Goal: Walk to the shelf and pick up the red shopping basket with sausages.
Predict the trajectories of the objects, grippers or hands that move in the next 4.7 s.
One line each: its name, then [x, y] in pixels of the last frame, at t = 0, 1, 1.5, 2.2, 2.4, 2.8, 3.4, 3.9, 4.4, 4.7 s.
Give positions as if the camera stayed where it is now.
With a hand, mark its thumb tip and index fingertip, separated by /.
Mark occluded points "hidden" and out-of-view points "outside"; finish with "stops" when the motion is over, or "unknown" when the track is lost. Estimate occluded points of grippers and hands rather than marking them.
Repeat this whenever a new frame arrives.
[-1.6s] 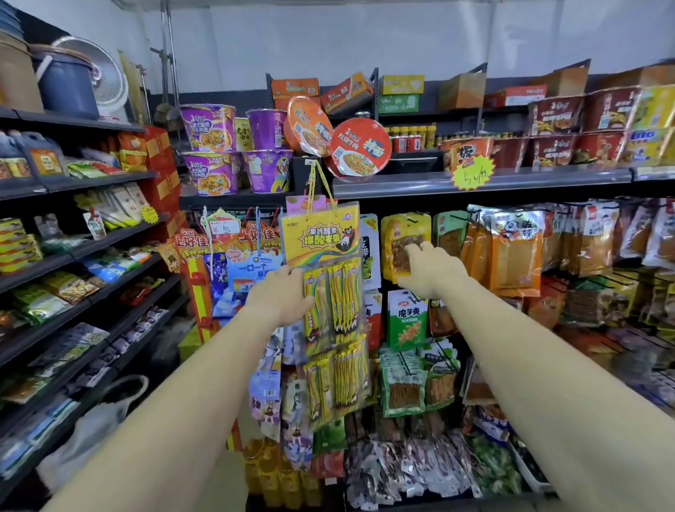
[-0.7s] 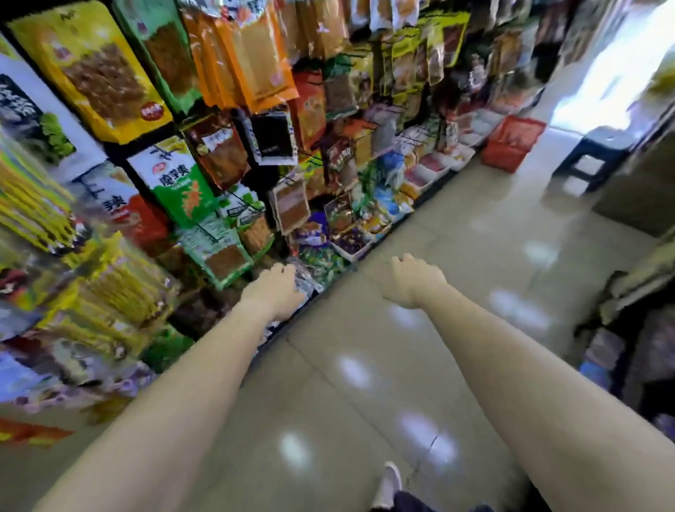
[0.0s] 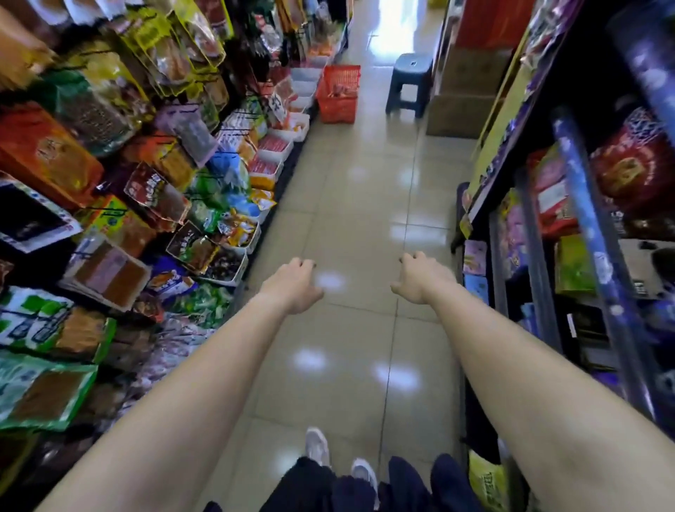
left hand: [321, 288]/[310, 267] [362, 83]/[357, 80] [369, 31]/[362, 32] outside outside outside outside outside outside outside
right hand: [391, 284]/[404, 262] [412, 81]/[421, 79] [412, 19]/[418, 17] outside outside outside outside outside outside outside

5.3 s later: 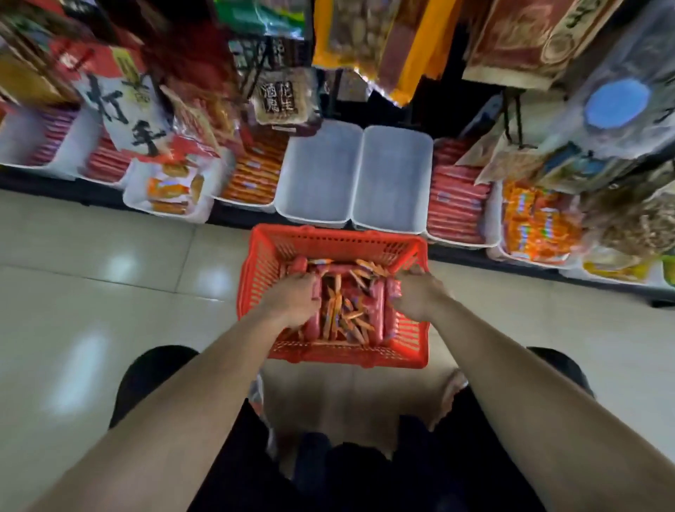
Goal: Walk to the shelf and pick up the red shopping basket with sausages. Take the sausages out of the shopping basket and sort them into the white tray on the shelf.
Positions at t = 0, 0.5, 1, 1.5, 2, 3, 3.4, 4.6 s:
thick red sausage: [314, 308] [314, 308] [314, 308] [320, 297] [323, 294] [277, 219] [295, 190] [307, 198]
thick red sausage: hidden [358, 299] [358, 299] [354, 302] [365, 291] [335, 190] [326, 198] [326, 198]
left hand: [318, 300]/[314, 288] [332, 336]/[322, 313] [316, 302]/[306, 293] [324, 323]/[307, 293] [330, 307]/[321, 297] [278, 235]/[272, 215] [301, 208]/[288, 190] [308, 299]/[294, 279]
right hand: [391, 302]/[399, 280] [396, 334]/[403, 308] [361, 308]/[368, 288] [352, 318]/[366, 317] [365, 304]/[375, 304] [338, 199]/[342, 190] [345, 223]/[343, 210] [374, 313]/[385, 297]

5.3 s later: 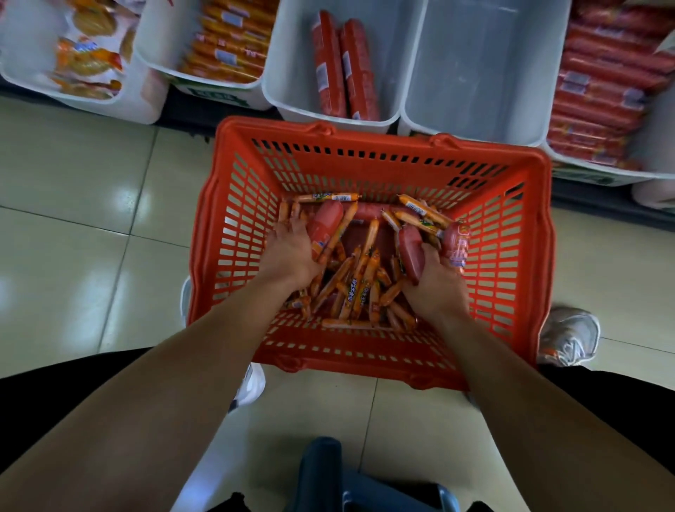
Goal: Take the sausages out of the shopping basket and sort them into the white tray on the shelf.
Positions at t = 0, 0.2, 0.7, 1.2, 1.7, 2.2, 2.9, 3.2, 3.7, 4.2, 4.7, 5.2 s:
thick red sausage: [321, 230] [334, 245] [322, 218] [265, 134] [271, 74] [329, 50] [336, 61] stops
thick red sausage: [413, 259] [412, 262] [410, 267] [412, 195] [384, 76] [384, 66] stops
bunch of thin orange sausages: hidden hidden hidden hidden hidden hidden [383, 285] [383, 285] [383, 285] [367, 281] [360, 275] [362, 277]
left hand: [326, 265]/[298, 210] [332, 281]/[313, 249] [312, 252]/[300, 217] [252, 174]/[244, 140] [263, 101]/[243, 74] [322, 54]/[301, 13] [329, 282]/[316, 244] [338, 290]/[315, 242] [322, 263]/[302, 224] [310, 305]/[298, 248] [319, 261]/[302, 246] [321, 274]/[304, 246]
right hand: [405, 280]/[429, 246] [404, 286]/[425, 265] [393, 293]/[416, 268] [406, 236]/[433, 183] [385, 81]/[394, 60] [401, 118]/[404, 95] [414, 264]/[419, 240] [373, 317]/[406, 253] [347, 293]/[379, 236] [363, 291]/[365, 243] [349, 251]/[365, 236] [338, 301]/[369, 242]

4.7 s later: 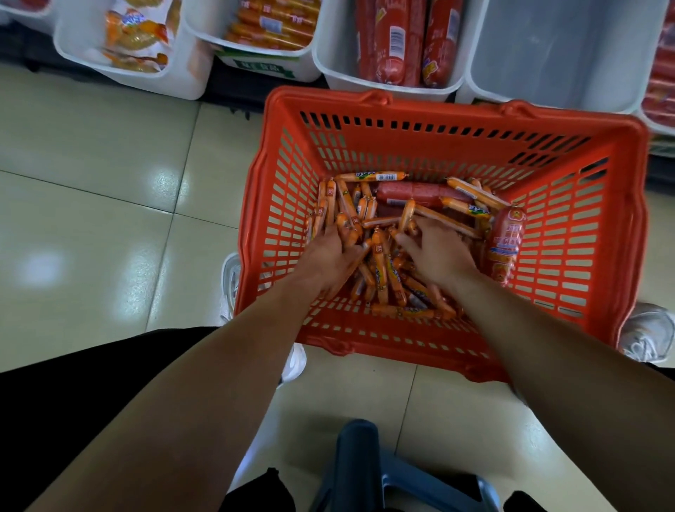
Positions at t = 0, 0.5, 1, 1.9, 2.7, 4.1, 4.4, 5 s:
bunch of thin orange sausages: [409, 259] [409, 260] [405, 259] [628, 171] outside outside stops
bunch of thin orange sausages: [348, 253] [349, 255] [341, 253] [355, 176] [437, 4] [536, 75] [535, 84] [529, 83]
left hand: [363, 243]/[344, 227] [364, 257]/[346, 227] [361, 244]/[340, 223] [401, 172]/[386, 123] [465, 4]/outside [545, 78]/[555, 44] [541, 89]/[556, 49] [560, 73]/[561, 58]
right hand: [395, 233]/[411, 218] [381, 285]/[415, 224] [387, 275]/[401, 244] [517, 204]/[541, 166] [575, 19]/outside [637, 61]/[656, 34] [634, 69]/[663, 27] [637, 65]/[667, 26]

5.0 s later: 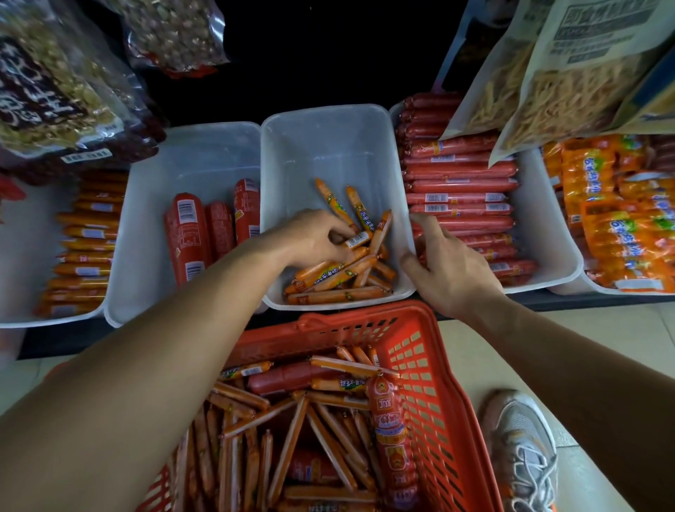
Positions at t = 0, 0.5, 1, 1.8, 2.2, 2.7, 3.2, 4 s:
bunch of thin orange sausages: [355, 238] [355, 238] [355, 238] [315, 238] [298, 257] [310, 259] [357, 264] [362, 257]
bunch of thin orange sausages: [333, 270] [341, 274] [334, 271] [335, 286] [335, 286] [335, 286] [341, 289] [341, 291]
thin orange sausage: hidden hidden hidden hidden [319, 245] [319, 238] [318, 191] [318, 191]
left hand: [355, 256]/[356, 238] [385, 226]/[374, 226] [366, 237]/[369, 224] [268, 223]/[277, 213] [268, 230]/[275, 219] [290, 226]/[298, 212] [353, 297]/[350, 229] [359, 275]/[355, 235]
right hand: [402, 247]/[412, 212] [402, 247]/[410, 212] [402, 247]/[411, 212] [315, 239]/[329, 188] [327, 258]/[313, 244] [351, 235]/[331, 225] [390, 256]/[395, 205] [395, 254]/[391, 211]

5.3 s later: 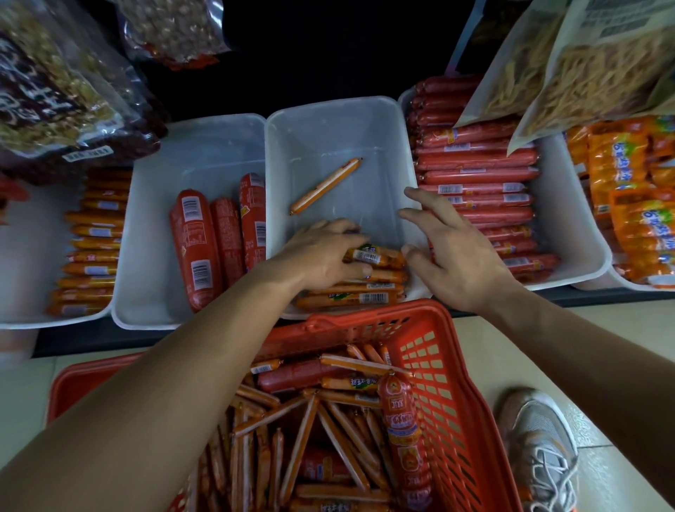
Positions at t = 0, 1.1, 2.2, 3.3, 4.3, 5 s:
bunch of thin orange sausages: [371, 263] [349, 252] stops
bunch of thin orange sausages: hidden hidden outside [205, 488] [210, 477] [222, 464]
bunch of thin orange sausages: hidden hidden outside [247, 453] [272, 485] [279, 501]
left hand: [368, 263]/[370, 233] [358, 217]/[339, 163] outside/[205, 498] [225, 464]/[215, 433] [235, 479]/[211, 427] [253, 482]/[220, 443]
right hand: [405, 246]/[399, 210] [407, 245]/[400, 210] [302, 467]/[297, 377] [245, 444]/[256, 435] [257, 510]/[272, 432] outside/[296, 464]

